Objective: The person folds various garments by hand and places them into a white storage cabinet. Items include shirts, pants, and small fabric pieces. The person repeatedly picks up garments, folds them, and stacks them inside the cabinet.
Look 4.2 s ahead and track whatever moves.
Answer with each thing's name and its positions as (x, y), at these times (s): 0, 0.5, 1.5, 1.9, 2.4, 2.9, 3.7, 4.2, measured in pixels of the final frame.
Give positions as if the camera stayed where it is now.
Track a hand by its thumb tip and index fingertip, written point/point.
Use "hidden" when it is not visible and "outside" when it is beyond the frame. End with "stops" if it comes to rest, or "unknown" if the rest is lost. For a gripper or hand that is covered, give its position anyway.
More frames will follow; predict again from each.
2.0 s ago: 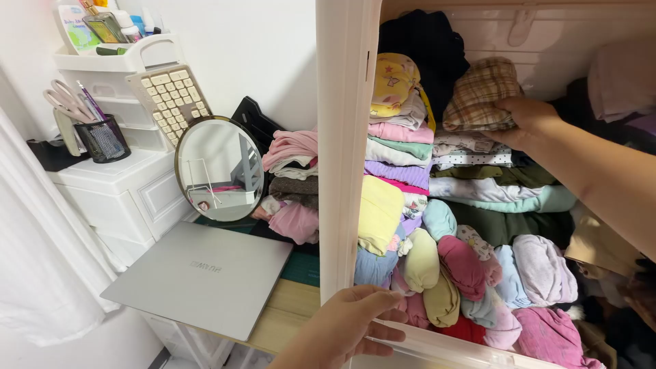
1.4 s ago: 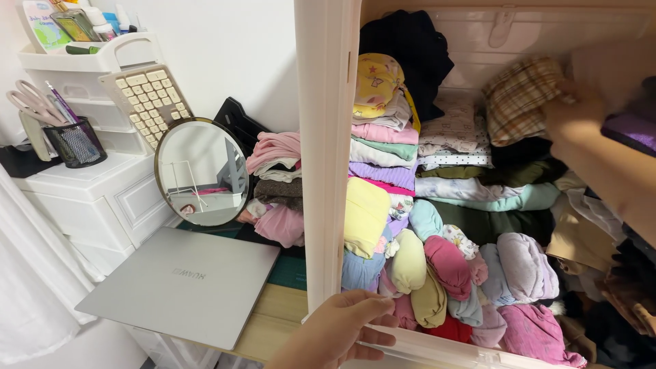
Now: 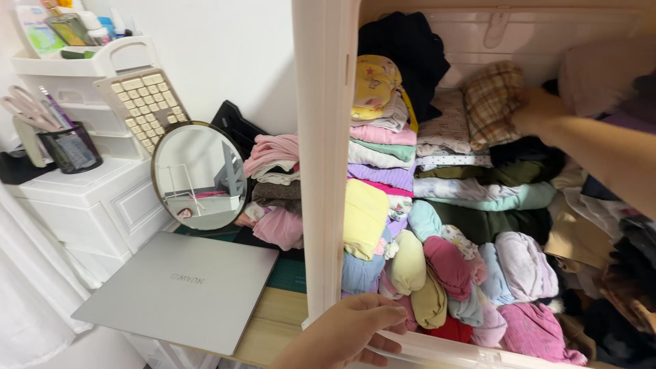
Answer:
plaid folded garment: (493, 103) (533, 70) (462, 195) (448, 190) (454, 200) (429, 194) (441, 202) (431, 213)
left hand: (402, 312)/(406, 318) (456, 250)/(456, 234) (467, 263)/(443, 228) (464, 260)/(443, 236) (467, 257)/(444, 231) (467, 257)/(442, 233) (465, 258)/(443, 224) (443, 250)/(436, 224)
right hand: (511, 120)/(519, 98) (564, 74)/(564, 66) (475, 191)/(451, 198) (454, 199)/(442, 201) (473, 217)/(499, 214) (450, 216)/(430, 186) (474, 255)/(442, 214) (441, 252)/(439, 222)

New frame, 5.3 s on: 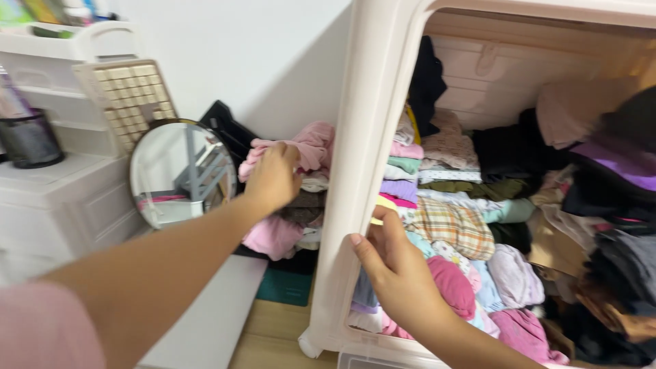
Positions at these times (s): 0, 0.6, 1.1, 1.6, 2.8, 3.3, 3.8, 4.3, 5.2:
light pink ribbed garment: (302, 151) (313, 132) (272, 100) (373, 332) (540, 271) (571, 291) (614, 287) (577, 318) (560, 233)
left hand: (294, 174)/(294, 159) (305, 127)/(296, 117) (247, 112)/(226, 107) (374, 324)/(359, 296) (575, 329)/(540, 254) (563, 328)/(564, 309) (543, 259)/(510, 250) (531, 262)/(571, 285) (529, 221)/(550, 227)
right hand: (354, 238)/(356, 212) (363, 233)/(369, 231) (359, 246)/(379, 213) (415, 309)/(373, 304) (615, 190)/(562, 200) (633, 243)/(543, 258) outside/(611, 225) (606, 269)/(553, 268) (617, 234)/(557, 229)

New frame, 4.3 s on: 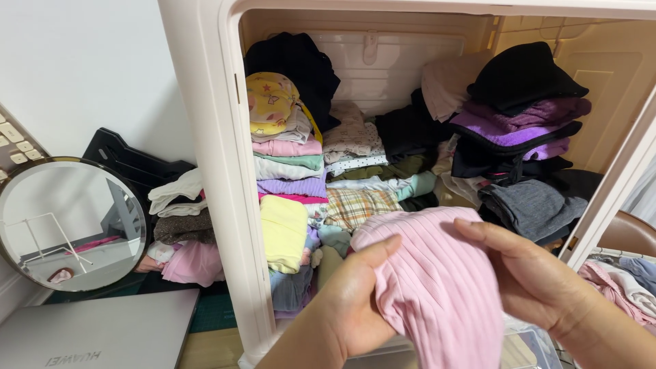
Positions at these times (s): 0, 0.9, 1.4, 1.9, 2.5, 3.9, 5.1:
light pink ribbed garment: (436, 277) (421, 206) (411, 223) (449, 161) (418, 176) (419, 204) (412, 201)
left hand: (401, 235)/(440, 246) (400, 198)/(425, 198) (392, 197)/(406, 208) (412, 204)/(401, 193) (423, 236)/(405, 217) (426, 241)/(391, 214) (409, 213)/(403, 190)
right hand: (463, 226)/(432, 233) (471, 193)/(435, 198) (430, 183)/(404, 197) (441, 145)/(452, 135) (420, 174)/(413, 161) (405, 199)/(386, 186) (419, 216)/(426, 202)

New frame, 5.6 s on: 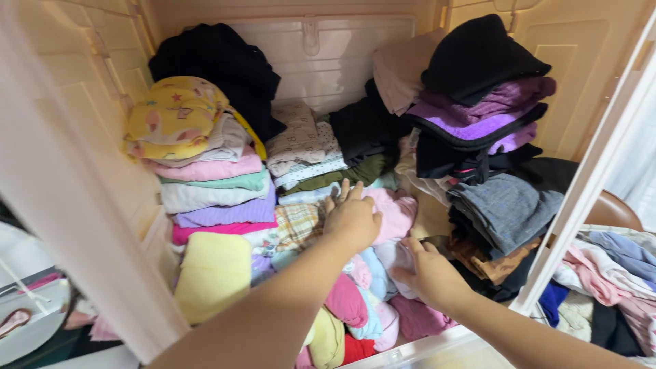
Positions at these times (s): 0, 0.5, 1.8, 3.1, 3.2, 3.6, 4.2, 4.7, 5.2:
light pink ribbed garment: (393, 213) (372, 236) stops
white folded cloth: hidden (29, 258) (91, 220) outside outside (375, 237) (379, 197) (361, 200) (377, 208)
left hand: (381, 215)/(374, 199) outside (102, 215)/(102, 229) (231, 337)/(264, 330) (245, 341)/(274, 335) outside/(279, 366) outside outside outside
right hand: (393, 271)/(406, 240) (383, 270)/(396, 245) (110, 318)/(141, 295) (358, 351)/(320, 342) outside/(326, 349) (388, 220)/(375, 216) (402, 189)/(407, 176) (353, 221)/(349, 197) (199, 330)/(198, 349)

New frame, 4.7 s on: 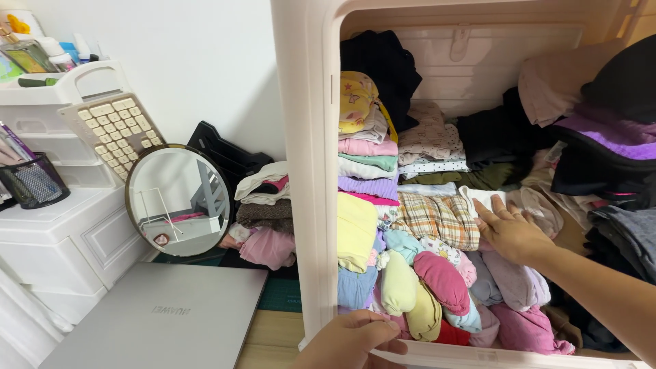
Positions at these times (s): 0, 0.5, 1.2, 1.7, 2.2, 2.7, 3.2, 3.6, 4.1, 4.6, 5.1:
white folded cloth: (487, 204) (512, 212) (512, 212) (512, 212) (512, 212) (512, 212) (512, 212) hidden hidden hidden hidden
white folded cloth: (261, 177) (261, 177) (281, 164) (260, 140) (244, 288) (427, 328) (512, 299) (513, 212) (511, 202) stops
left hand: (391, 327)/(396, 329) (303, 285)/(310, 293) (284, 175)/(274, 175) (249, 128)/(242, 133) (269, 257)/(267, 246) (429, 287)/(411, 279) (476, 264)/(478, 261) (473, 201)/(486, 200) (472, 196)/(479, 191) (475, 201)/(481, 187) (499, 218)/(489, 191)
right hand: (474, 221)/(472, 198) (371, 256)/(366, 270) (335, 301)/(330, 294) (338, 305)/(334, 303) (344, 327)/(336, 319) (464, 298)/(428, 297) (550, 242)/(531, 249) (554, 211)/(539, 205) (539, 204)/(524, 191) (541, 209)/(533, 187) (508, 213)/(523, 189)

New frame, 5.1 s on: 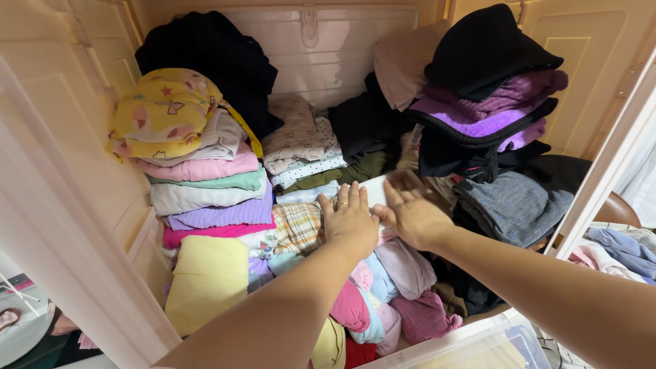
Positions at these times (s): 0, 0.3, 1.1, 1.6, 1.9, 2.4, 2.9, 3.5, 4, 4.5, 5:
hot pink garment with black trim: (4, 271) (4, 271) (4, 271) (4, 271) (4, 271) (4, 271) (4, 271) (71, 231) (34, 219) outside outside
left hand: (373, 215)/(360, 187) (373, 219)/(355, 188) (356, 230)/(344, 195) (354, 228)/(344, 195) (318, 229)/(329, 221) outside outside (108, 245)/(75, 230) (20, 200)/(9, 204) outside outside
right hand: (379, 208)/(388, 178) (391, 204)/(403, 176) (381, 217)/(387, 191) (394, 212)/(402, 183) (392, 242)/(393, 199) outside/(253, 350) outside outside outside outside outside

